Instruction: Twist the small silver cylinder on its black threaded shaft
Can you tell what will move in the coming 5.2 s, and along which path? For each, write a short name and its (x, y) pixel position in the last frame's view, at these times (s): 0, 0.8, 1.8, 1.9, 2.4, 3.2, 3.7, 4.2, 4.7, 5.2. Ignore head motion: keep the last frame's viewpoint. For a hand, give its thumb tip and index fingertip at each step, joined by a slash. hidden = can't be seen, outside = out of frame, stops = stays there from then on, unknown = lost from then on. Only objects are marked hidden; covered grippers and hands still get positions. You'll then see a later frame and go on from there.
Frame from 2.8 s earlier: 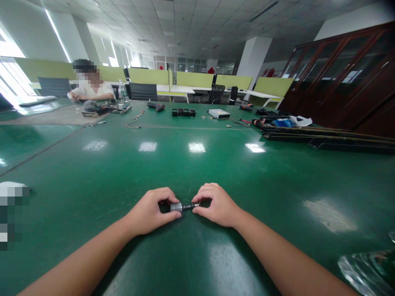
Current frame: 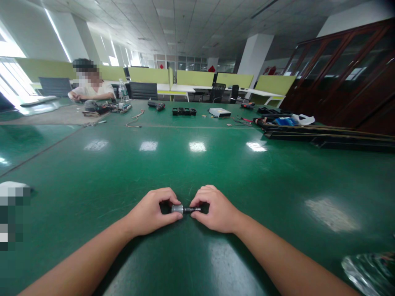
small black coil spring: (194, 210) (202, 201) (191, 208) (191, 208) (191, 208) (191, 210) (195, 208) (204, 204) (189, 208) (190, 208)
right hand: (193, 215)/(193, 211) (201, 206)/(200, 204) (189, 214)/(185, 209) (189, 214)/(185, 210) (190, 215)/(186, 211) (189, 217)/(189, 212) (193, 214)/(194, 210) (202, 208)/(203, 206) (192, 213)/(186, 203) (190, 212)/(186, 210)

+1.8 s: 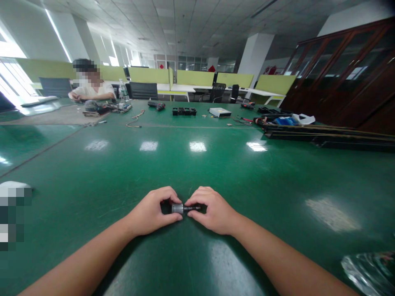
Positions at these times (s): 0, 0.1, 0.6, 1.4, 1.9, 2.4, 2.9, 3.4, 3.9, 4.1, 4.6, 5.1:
small black coil spring: (191, 208) (191, 208) (191, 208) (191, 210) (195, 208) (204, 204) (189, 208) stops
right hand: (189, 214)/(185, 209) (189, 214)/(185, 210) (190, 215)/(186, 210) (189, 217)/(189, 211) (193, 214)/(194, 210) (202, 208)/(203, 206) (192, 212)/(186, 203) (190, 212)/(186, 209) (188, 215)/(184, 209) (188, 215)/(184, 210) (190, 214)/(187, 211) (191, 216)/(188, 210)

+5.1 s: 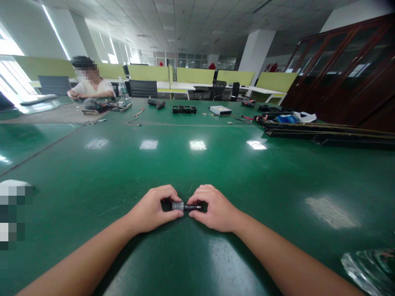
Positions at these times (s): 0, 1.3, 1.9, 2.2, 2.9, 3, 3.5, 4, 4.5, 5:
small black coil spring: (192, 207) (205, 201) (189, 205) (190, 206) (192, 207) (192, 207) (192, 207) (192, 207) (195, 207) (204, 200)
right hand: (191, 214)/(189, 208) (203, 205)/(203, 204) (192, 210)/(188, 206) (192, 210)/(188, 208) (189, 213)/(185, 208) (190, 213)/(186, 209) (191, 214)/(188, 209) (190, 215)/(189, 209) (193, 212)/(193, 208) (204, 204)/(204, 202)

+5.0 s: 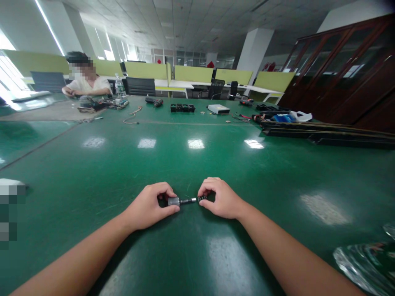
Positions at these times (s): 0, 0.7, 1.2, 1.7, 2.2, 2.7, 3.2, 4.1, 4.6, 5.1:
small black coil spring: (202, 197) (188, 204) (189, 204) (189, 205) (191, 205) (207, 198) (188, 203) stops
right hand: (202, 202)/(202, 199) (190, 209)/(185, 203) (186, 211)/(182, 206) (189, 211)/(185, 206) (190, 212)/(190, 206) (206, 204)/(206, 201) (191, 209)/(186, 201) (186, 208)/(181, 203) stops

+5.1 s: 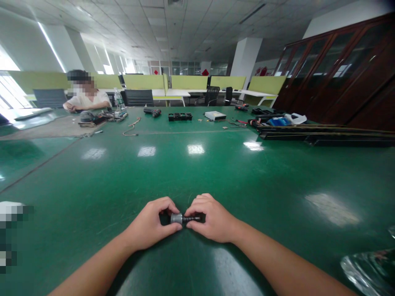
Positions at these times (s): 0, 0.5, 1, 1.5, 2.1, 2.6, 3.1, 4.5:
small black coil spring: (189, 219) (189, 218) (194, 214) (202, 209) (187, 215) stops
right hand: (189, 226)/(186, 220) (190, 225)/(189, 219) (193, 219)/(193, 216) (201, 212)/(201, 211) (192, 218)/(185, 212) (190, 218)/(186, 214) (187, 220)/(184, 215) (190, 222)/(190, 215)

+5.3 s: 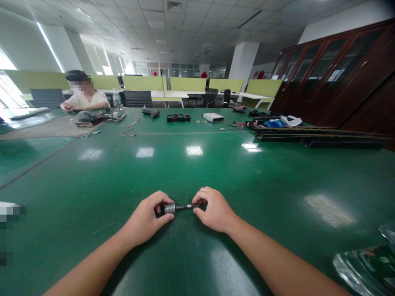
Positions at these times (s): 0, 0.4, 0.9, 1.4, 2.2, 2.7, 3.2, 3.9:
small black coil spring: (196, 206) (184, 212) (185, 211) (186, 213) (187, 212) (187, 210) (191, 210) (198, 205)
right hand: (196, 209)/(194, 207) (188, 215)/(183, 211) (187, 216)/(182, 212) (185, 221)/(180, 213) (186, 218)/(185, 213) (189, 215)/(187, 213) (192, 213)/(190, 212) (197, 207)/(196, 207)

